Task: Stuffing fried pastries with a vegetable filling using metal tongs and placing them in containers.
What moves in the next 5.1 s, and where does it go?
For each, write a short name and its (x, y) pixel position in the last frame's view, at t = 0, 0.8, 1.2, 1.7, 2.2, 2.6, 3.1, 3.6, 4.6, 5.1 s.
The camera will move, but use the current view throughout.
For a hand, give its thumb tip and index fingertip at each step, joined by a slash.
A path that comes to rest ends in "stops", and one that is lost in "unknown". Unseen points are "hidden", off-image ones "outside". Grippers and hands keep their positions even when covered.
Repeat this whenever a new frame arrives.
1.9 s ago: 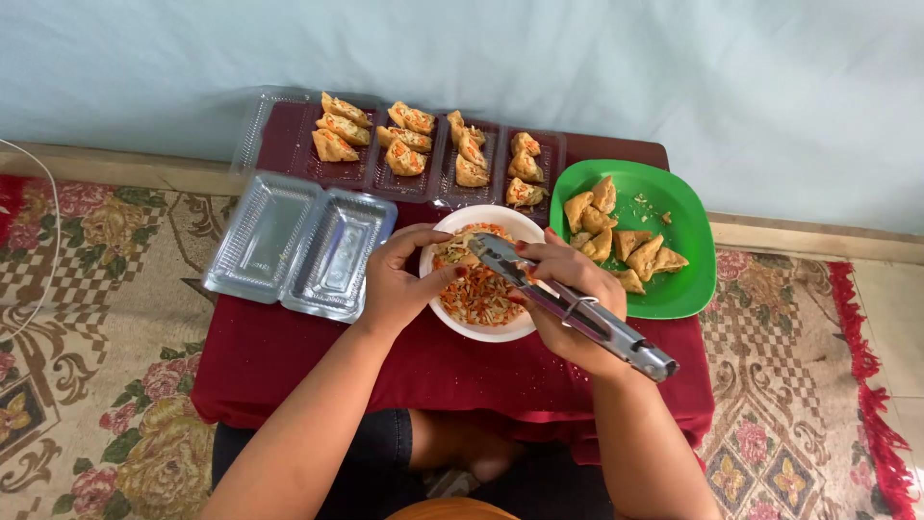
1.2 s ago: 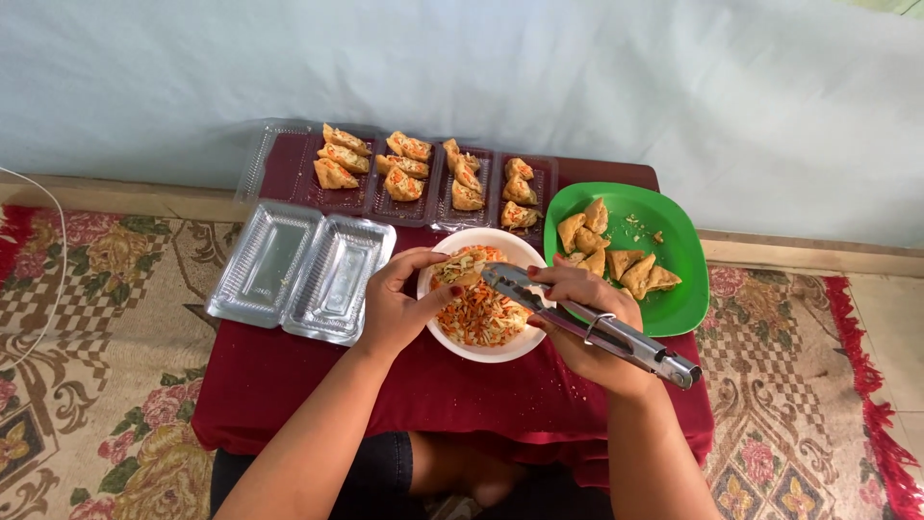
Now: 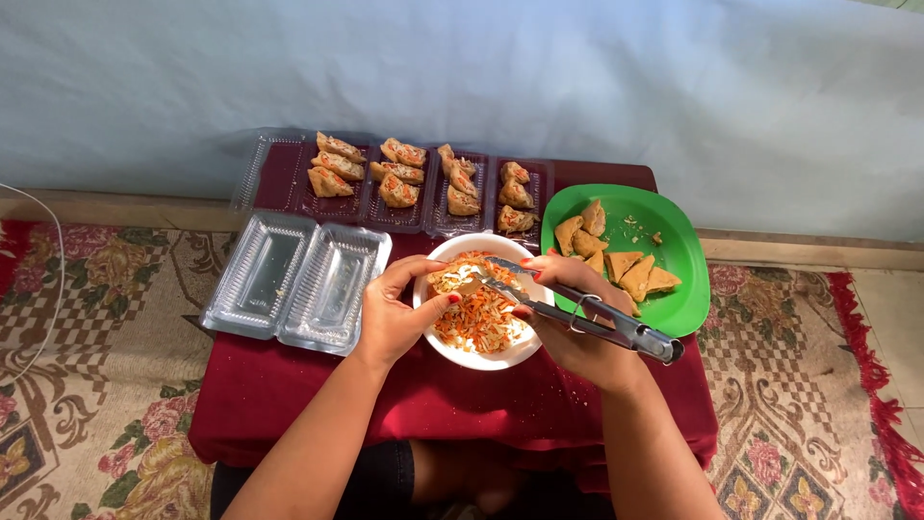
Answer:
metal tongs: (583, 311) (608, 300) (575, 314) (577, 307) (595, 322) (560, 353) (585, 352) (589, 331) (567, 349) (631, 347)
stuffed fried pastry: (456, 276) (459, 277) (454, 287) (454, 288) (453, 294) (448, 284) (452, 294) (449, 298) (449, 301) (456, 297)
left hand: (459, 297)/(442, 266) (459, 294)/(442, 265) (458, 299)/(443, 270) (460, 301)/(445, 273) (463, 309)/(445, 278) (452, 300)/(423, 276) (455, 310)/(430, 281) stops
right hand: (513, 304)/(536, 285) (537, 295)/(565, 277) (506, 307)/(525, 294) (509, 303)/(531, 286) (514, 316)/(541, 295) (509, 350)/(519, 328) (514, 344)/(535, 330) (519, 327)/(551, 304) (491, 336)/(517, 321) (552, 346)/(597, 319)

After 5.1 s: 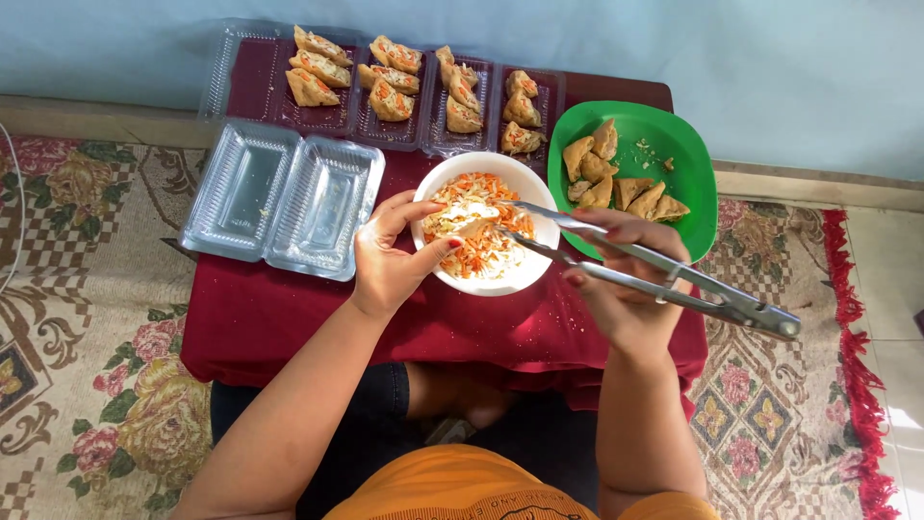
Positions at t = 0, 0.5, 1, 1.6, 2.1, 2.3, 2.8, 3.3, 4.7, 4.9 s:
metal tongs: (650, 272) (613, 275) (538, 271) (662, 277) (624, 256) (654, 247) (639, 255) (629, 250) (609, 244) (609, 241)
stuffed fried pastry: (458, 220) (456, 216) (448, 213) (461, 217) (458, 219) (463, 219) (456, 218) (454, 214) (473, 233) (477, 233)
left hand: (459, 240)/(435, 205) (457, 229)/(430, 198) (454, 227)/(426, 198) (459, 234)/(436, 203) (462, 239)/(439, 204) (463, 240)/(440, 204) (459, 236)/(431, 204) (457, 238)/(430, 200) (479, 228)/(470, 216) (482, 227)/(475, 216)
right hand: (564, 270)/(615, 242) (550, 278)/(583, 251) (490, 257)/(494, 246) (568, 264)/(608, 250) (541, 243)/(577, 224) (585, 240)/(624, 217) (579, 257)/(610, 233) (577, 257)/(606, 231) (563, 251)/(583, 226) (562, 248)/(582, 223)

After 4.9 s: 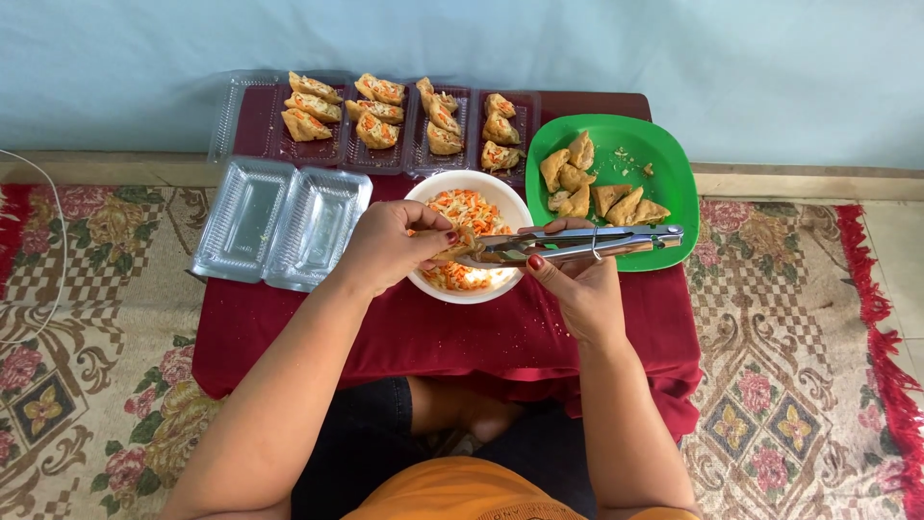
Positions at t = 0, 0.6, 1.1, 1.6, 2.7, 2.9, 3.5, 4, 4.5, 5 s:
metal tongs: (572, 244) (568, 245) (569, 241) (574, 255) (582, 263) (583, 262) (579, 260) (577, 260) (574, 262) (692, 215)
stuffed fried pastry: (450, 244) (449, 245) (439, 234) (385, 217) (254, 184) stops
left hand: (454, 238)/(448, 229) (462, 238)/(446, 234) (461, 260)/(441, 227) (379, 248)/(385, 202) (239, 202)/(250, 167) (242, 203)/(255, 164) (241, 203)/(250, 156) (224, 240)/(202, 192) (229, 247)/(227, 216) (281, 205)/(283, 201)
right hand: (526, 253)/(547, 229) (522, 256)/(541, 230) (524, 254)/(542, 228) (531, 263)/(550, 237) (536, 272)/(560, 246) (537, 272)/(559, 246) (533, 271)/(556, 245) (531, 270)/(556, 245) (530, 270)/(554, 247) (643, 211)/(669, 193)

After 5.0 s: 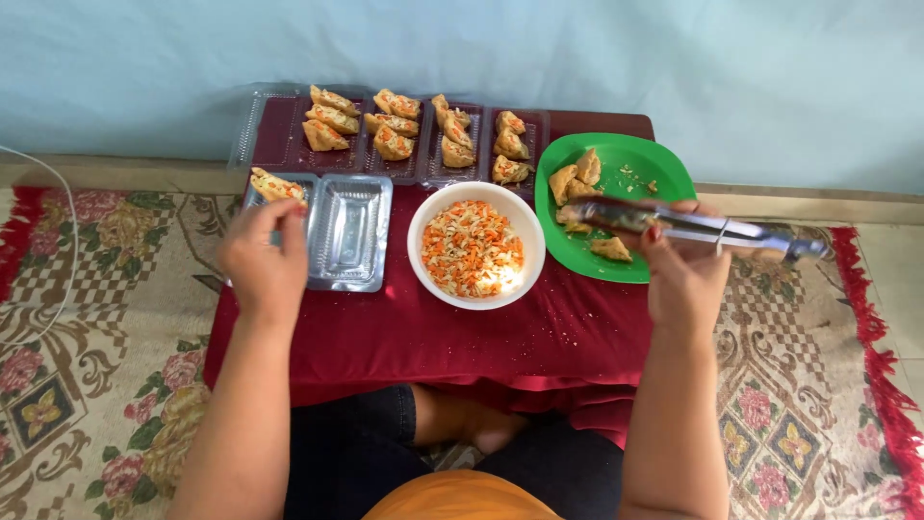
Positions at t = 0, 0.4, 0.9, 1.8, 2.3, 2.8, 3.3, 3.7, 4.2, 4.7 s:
metal tongs: (696, 228) (724, 141) (681, 153) (700, 152) (729, 162) (716, 165) (745, 168) (714, 175) (709, 175) (694, 165)
triangular fried pastry: (613, 210) (613, 210) (613, 210) (613, 210) (613, 210) (604, 209) (607, 218) (607, 218) (599, 217) (570, 188)
left hand: (300, 209)/(302, 206) (441, 158)/(420, 202) (283, 181)/(343, 167) (370, 154)/(406, 183) (380, 159)/(412, 180) (420, 167)/(433, 184) (455, 192)/(451, 198) (456, 194)/(450, 199) (455, 192)/(446, 200) (460, 205)/(454, 196)
right hand: (650, 224)/(674, 207) (709, 125)/(727, 124) (641, 149)/(669, 144) (665, 149)/(690, 147) (701, 155)/(733, 158) (691, 150)/(712, 156) (707, 152)/(752, 158) (690, 161)/(714, 172) (684, 162)/(713, 168) (674, 151)/(705, 146)

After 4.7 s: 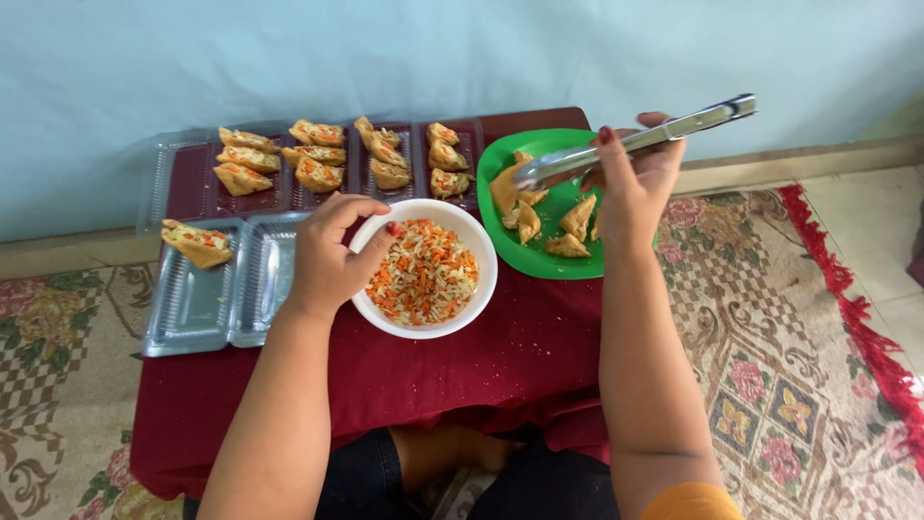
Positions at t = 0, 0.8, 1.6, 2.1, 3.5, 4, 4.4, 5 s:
metal tongs: (632, 142) (546, 153) (516, 174) (472, 193) (523, 190) (482, 196) (500, 224) (459, 235)
triangular fried pastry: (508, 186) (388, 218) (391, 221) (383, 211) (375, 198) (382, 201) stops
left hand: (395, 224)/(389, 216) (385, 236)/(375, 220) (396, 242)/(364, 239) (397, 234)/(370, 189) (393, 211)/(366, 183) (394, 212)/(373, 187) (393, 212)/(375, 188) (382, 203)/(372, 188)
right hand: (610, 130)/(640, 120) (504, 170)/(537, 128) (467, 203)/(492, 152) (439, 243)/(444, 197) (481, 240)/(489, 193) (451, 239)/(463, 191) (476, 278)/(478, 243) (433, 270)/(441, 241)

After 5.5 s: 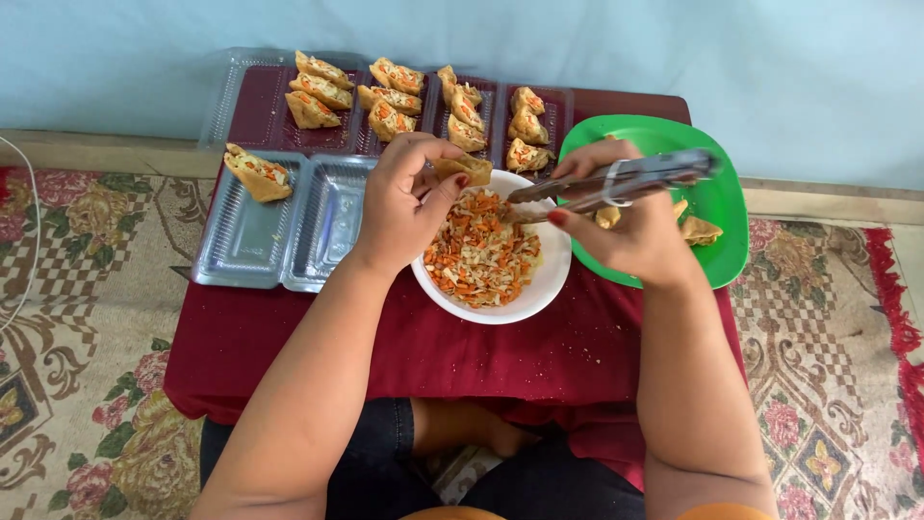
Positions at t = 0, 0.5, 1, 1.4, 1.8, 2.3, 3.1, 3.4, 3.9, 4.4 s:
metal tongs: (609, 185) (560, 214) (667, 242) (627, 298) (630, 289) (627, 263) (622, 285) (601, 283) (591, 291) (649, 293)
triangular fried pastry: (463, 170) (467, 166) (461, 207) (455, 246) (453, 251) (454, 253) (455, 255) (451, 251) (437, 234) (448, 244)
left hand: (459, 170)/(457, 151) (460, 169)/(460, 149) (429, 218)/(447, 202) (421, 255)/(437, 241) (425, 257)/(437, 243) (427, 258)/(435, 246) (430, 256)/(438, 259) (430, 255)/(433, 255) (421, 247)/(409, 243) (424, 250)/(428, 259)
right hand: (546, 219)/(573, 176) (520, 251)/(532, 210) (611, 262)/(654, 220) (574, 313)/(616, 281) (577, 292)/(619, 272) (576, 268)/(626, 244) (567, 292)/(609, 264) (543, 287)/(584, 258) (537, 305)/(572, 269) (591, 289)/(635, 267)

